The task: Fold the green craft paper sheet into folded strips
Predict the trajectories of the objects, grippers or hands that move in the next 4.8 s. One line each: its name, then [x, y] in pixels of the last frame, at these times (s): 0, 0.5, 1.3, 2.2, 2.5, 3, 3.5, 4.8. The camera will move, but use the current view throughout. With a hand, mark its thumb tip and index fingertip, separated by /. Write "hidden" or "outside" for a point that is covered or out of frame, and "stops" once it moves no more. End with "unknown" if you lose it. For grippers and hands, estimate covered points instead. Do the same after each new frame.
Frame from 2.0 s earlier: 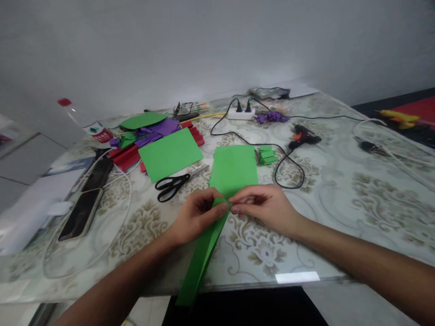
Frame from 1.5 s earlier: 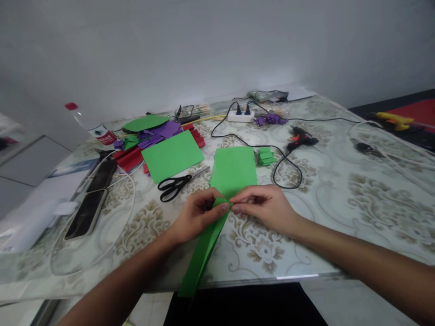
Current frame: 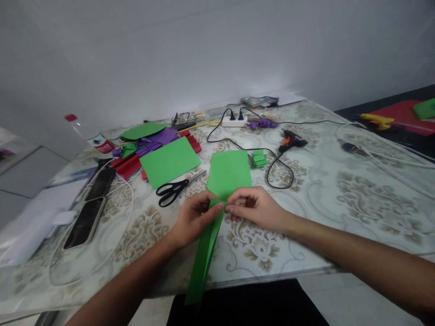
long folded green paper strip: [206, 244] [209, 246] [204, 234] [203, 235] [203, 234] [204, 236] [202, 238] [201, 240]
left hand: [225, 205]/[221, 211] [224, 206]/[220, 212] [227, 203]/[223, 220] [229, 204]/[223, 218] [228, 205]/[223, 219] [229, 206]/[224, 219] stops
right hand: [225, 214]/[228, 209] [225, 208]/[228, 211] [227, 196]/[231, 201] [227, 195]/[230, 202] [226, 199]/[230, 201] [226, 199]/[228, 206] [227, 196]/[229, 207] [229, 191]/[234, 210]

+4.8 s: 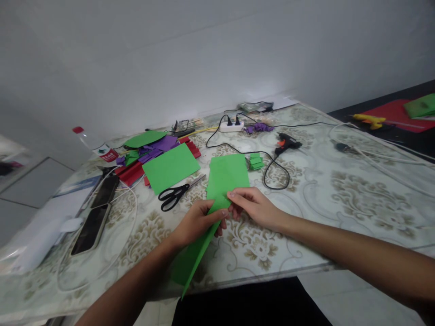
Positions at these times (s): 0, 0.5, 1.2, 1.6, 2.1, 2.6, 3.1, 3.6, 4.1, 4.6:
long folded green paper strip: [202, 240] [202, 239] [203, 244] [203, 242] [203, 244] [204, 247] [207, 246] [208, 243] [211, 231] [212, 226]
left hand: [229, 212]/[225, 223] [227, 209]/[225, 217] [223, 206]/[218, 210] [224, 207]/[220, 210] [224, 210]/[220, 214] [225, 209]/[218, 216] [224, 206]/[218, 214] [227, 209]/[216, 217] [225, 207]/[214, 215] [226, 206]/[224, 215]
right hand: [226, 193]/[232, 211] [224, 201]/[228, 208] [223, 206]/[223, 198] [223, 210]/[224, 204] [223, 212]/[225, 207] [223, 206]/[228, 209] [223, 206]/[229, 208] [222, 207]/[228, 209] [227, 194]/[231, 199] [229, 190]/[232, 195]

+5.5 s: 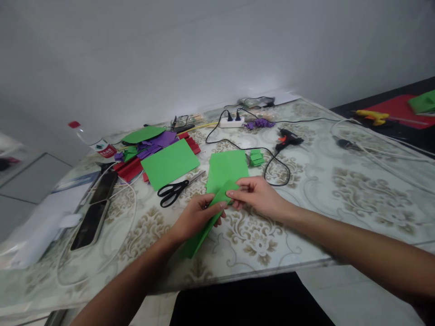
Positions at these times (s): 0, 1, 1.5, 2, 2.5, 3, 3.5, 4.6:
long folded green paper strip: [212, 219] [208, 188] [232, 219] [234, 227] [236, 241] [238, 242] [240, 242] [246, 242]
left hand: [229, 203]/[223, 215] [191, 173]/[183, 168] [222, 199]/[214, 185] [223, 195]/[214, 207] [232, 209]/[222, 219] [228, 207]/[223, 222] [227, 206]/[223, 222] [220, 203]/[222, 197]
right hand: [224, 197]/[236, 198] [224, 210]/[229, 209] [219, 211]/[220, 218] [218, 209]/[228, 216] [222, 201]/[226, 207] stops

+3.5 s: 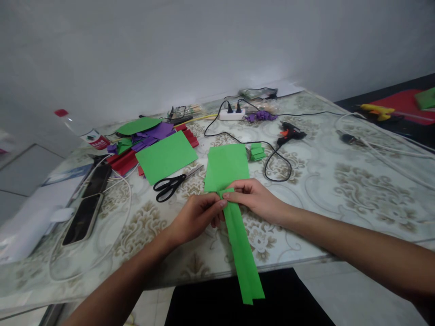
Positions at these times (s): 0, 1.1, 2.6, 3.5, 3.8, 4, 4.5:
long folded green paper strip: [239, 239] [245, 239] [250, 244] stops
left hand: [226, 202]/[221, 218] [218, 198]/[220, 192] [220, 203]/[222, 196] stops

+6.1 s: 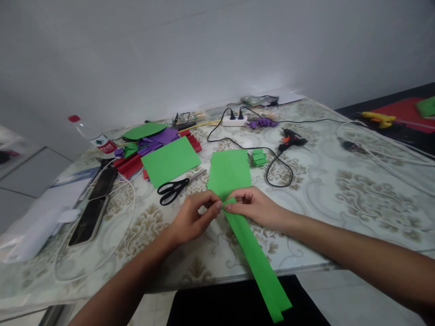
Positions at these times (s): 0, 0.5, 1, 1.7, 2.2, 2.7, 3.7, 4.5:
long folded green paper strip: [252, 249] [247, 246] [247, 243] [252, 233] [252, 234] [243, 223] [243, 222] [231, 211]
left hand: [222, 204]/[220, 212] [222, 205]/[219, 213] [219, 200]/[217, 210] [216, 195]/[214, 204] [223, 198]/[219, 207] [217, 192]/[213, 202] [220, 192]/[214, 203] [224, 198]/[218, 218]
right hand: [222, 207]/[230, 214] [222, 205]/[227, 211] [223, 208]/[220, 213] [221, 202]/[221, 214] [222, 207]/[222, 219] stops

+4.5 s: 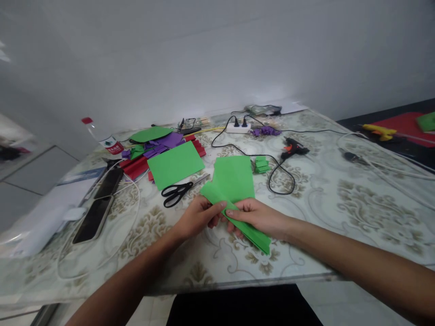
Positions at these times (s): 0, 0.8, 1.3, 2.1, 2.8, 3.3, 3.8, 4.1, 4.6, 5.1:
long folded green paper strip: [235, 216] [231, 210] [228, 208] [213, 195] [208, 193] [208, 193] [209, 194] [209, 194] [205, 191] [200, 186]
left hand: [228, 203]/[222, 222] [223, 199]/[212, 223] [224, 203]/[215, 223] [218, 193]/[209, 214] [224, 199]/[221, 212] [222, 197]/[220, 210] [225, 199]/[221, 212] [224, 199]/[221, 213] [221, 196]/[218, 209] [213, 188]/[210, 201]
right hand: [224, 212]/[224, 223] [228, 213]/[222, 225] [227, 213]/[222, 227] [228, 208]/[223, 219] [226, 204]/[233, 218] [226, 204]/[229, 213] [227, 205]/[227, 213] [226, 203]/[226, 213] [227, 202]/[227, 209] [232, 196]/[238, 203]

